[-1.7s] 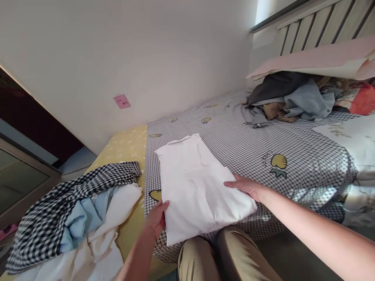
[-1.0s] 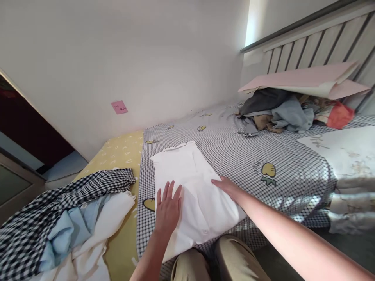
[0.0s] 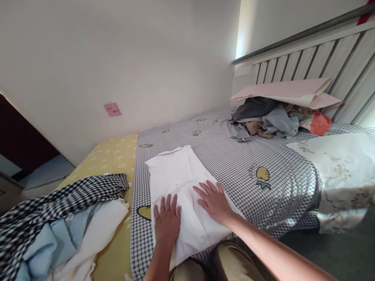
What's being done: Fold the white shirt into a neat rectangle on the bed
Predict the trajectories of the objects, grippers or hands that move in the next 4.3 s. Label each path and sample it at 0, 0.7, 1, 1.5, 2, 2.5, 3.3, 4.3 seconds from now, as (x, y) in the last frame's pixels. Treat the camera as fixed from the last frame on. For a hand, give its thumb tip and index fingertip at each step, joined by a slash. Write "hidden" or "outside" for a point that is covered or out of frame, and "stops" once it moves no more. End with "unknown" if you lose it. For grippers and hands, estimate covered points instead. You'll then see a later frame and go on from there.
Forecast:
left hand: (177, 208)/(175, 195) (180, 204)/(188, 195) (183, 203)/(188, 203) (181, 202)/(186, 200) (191, 206)/(195, 194) (193, 206)/(194, 194) (191, 204)/(191, 193) (145, 262)/(153, 238)
right hand: (199, 199)/(194, 188) (195, 201)/(193, 190) (196, 200)/(192, 189) (195, 201)/(190, 188) (196, 201)/(192, 190) (197, 202)/(193, 191) (189, 192)/(184, 184) (247, 208)/(231, 197)

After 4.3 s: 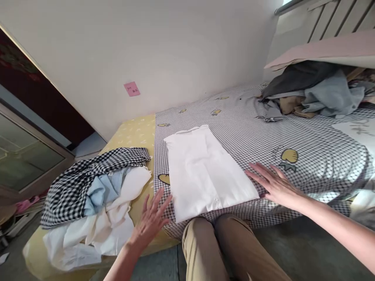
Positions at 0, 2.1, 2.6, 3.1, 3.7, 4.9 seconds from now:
white shirt: (202, 173) (202, 173) (202, 173) (202, 189) (200, 189) (205, 190)

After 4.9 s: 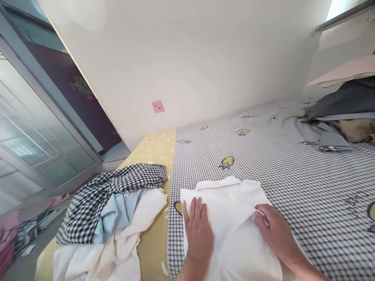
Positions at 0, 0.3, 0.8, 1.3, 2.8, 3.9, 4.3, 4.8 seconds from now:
white shirt: (233, 234) (233, 234) (230, 232) (233, 226) (233, 226) (239, 228) (238, 222) (233, 223)
left hand: (203, 214)/(206, 204) (203, 209)/(201, 197) (222, 209)/(225, 195) (226, 217)/(229, 202) outside (198, 217)/(199, 221) (192, 206)/(191, 205) (193, 215)/(190, 211)
right hand: (255, 211)/(254, 213) (253, 211)/(252, 214) (254, 209)/(246, 204) (246, 199)/(238, 189) outside (280, 220)/(271, 215) (263, 196)/(255, 184) (251, 187)/(249, 178)

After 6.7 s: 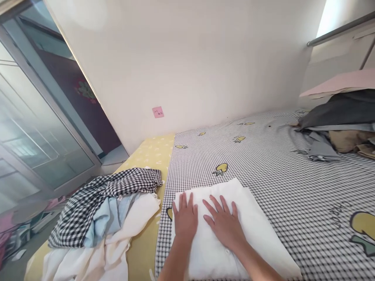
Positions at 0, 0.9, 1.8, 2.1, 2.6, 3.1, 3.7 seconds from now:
left hand: (196, 203)/(194, 191) (194, 202)/(190, 191) (197, 202)/(192, 190) (197, 203)/(192, 191) (192, 207)/(190, 195) (176, 216)/(172, 206) (166, 216)/(165, 207)
right hand: (206, 214)/(204, 201) (222, 192)/(225, 183) (259, 217)/(256, 201) (231, 198)/(228, 185) (233, 204)/(231, 193) (232, 204)/(231, 193) (234, 211)/(227, 192)

